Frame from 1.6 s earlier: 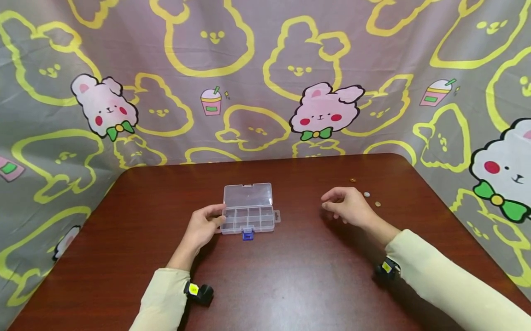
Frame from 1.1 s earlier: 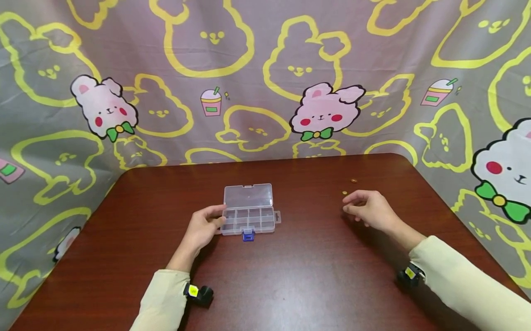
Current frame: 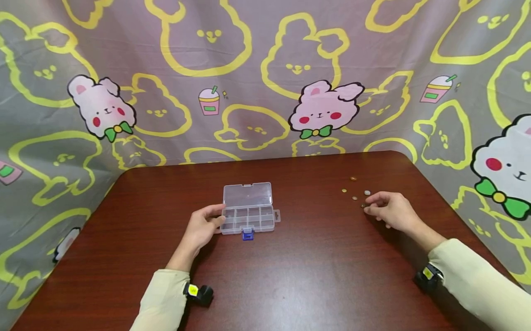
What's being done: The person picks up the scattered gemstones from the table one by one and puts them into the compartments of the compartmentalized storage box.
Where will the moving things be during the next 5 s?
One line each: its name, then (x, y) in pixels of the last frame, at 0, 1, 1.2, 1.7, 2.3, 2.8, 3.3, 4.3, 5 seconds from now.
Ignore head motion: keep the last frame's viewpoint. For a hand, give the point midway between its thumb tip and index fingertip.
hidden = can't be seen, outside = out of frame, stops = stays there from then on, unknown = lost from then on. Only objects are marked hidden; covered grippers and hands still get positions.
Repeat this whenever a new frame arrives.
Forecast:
right hand: (366, 207) (362, 205) (362, 205) (362, 206) (362, 206) (362, 206) (362, 207) (361, 205) (354, 204)

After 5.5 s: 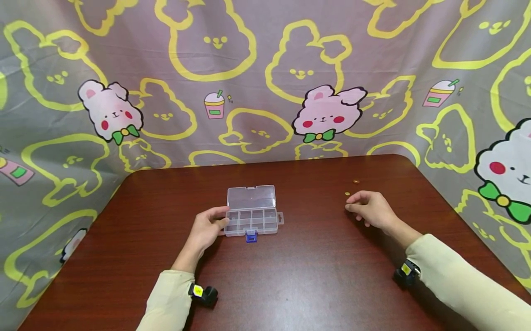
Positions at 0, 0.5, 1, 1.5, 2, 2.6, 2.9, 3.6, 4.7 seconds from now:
small dark gemstone: (346, 205) (336, 206) (326, 207) (317, 208) (306, 208) (291, 210) (285, 210) (272, 210) (259, 209)
right hand: (347, 207) (337, 208) (326, 210) (317, 211) (306, 211) (292, 212) (286, 213) (272, 214) (258, 213)

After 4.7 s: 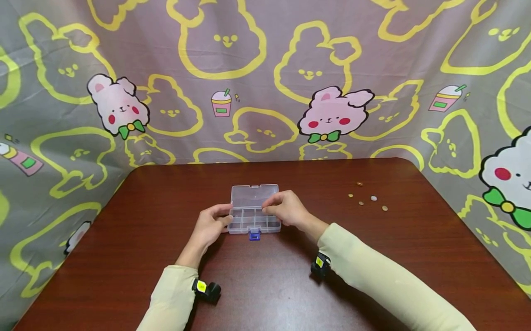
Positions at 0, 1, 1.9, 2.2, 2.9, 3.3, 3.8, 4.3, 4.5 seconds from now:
right hand: (262, 211) (266, 210) (306, 207) (320, 204) (348, 203) (367, 201) (384, 200) (387, 204) (385, 205)

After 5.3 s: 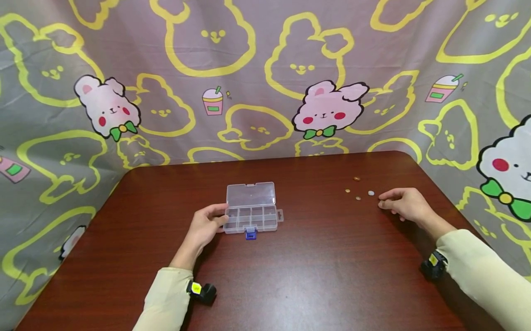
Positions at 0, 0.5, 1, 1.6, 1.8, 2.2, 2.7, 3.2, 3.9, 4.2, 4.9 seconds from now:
right hand: (380, 203) (381, 203) (380, 203) (381, 204) (382, 205) (381, 205) (377, 205) (362, 206) (340, 206) (331, 205) (312, 206)

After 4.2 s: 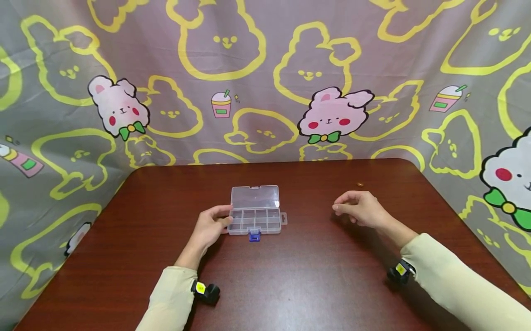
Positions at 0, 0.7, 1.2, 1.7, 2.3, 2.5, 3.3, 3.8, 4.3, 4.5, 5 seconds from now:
right hand: (335, 209) (316, 209) (305, 209) (293, 211) (283, 211) (280, 211) (275, 212) (277, 212) (289, 211) (295, 211) (311, 209)

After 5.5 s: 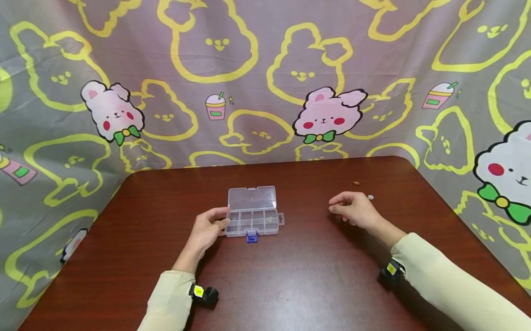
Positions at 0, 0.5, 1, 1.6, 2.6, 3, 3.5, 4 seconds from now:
right hand: (330, 208) (357, 203) (374, 201) (371, 197) stops

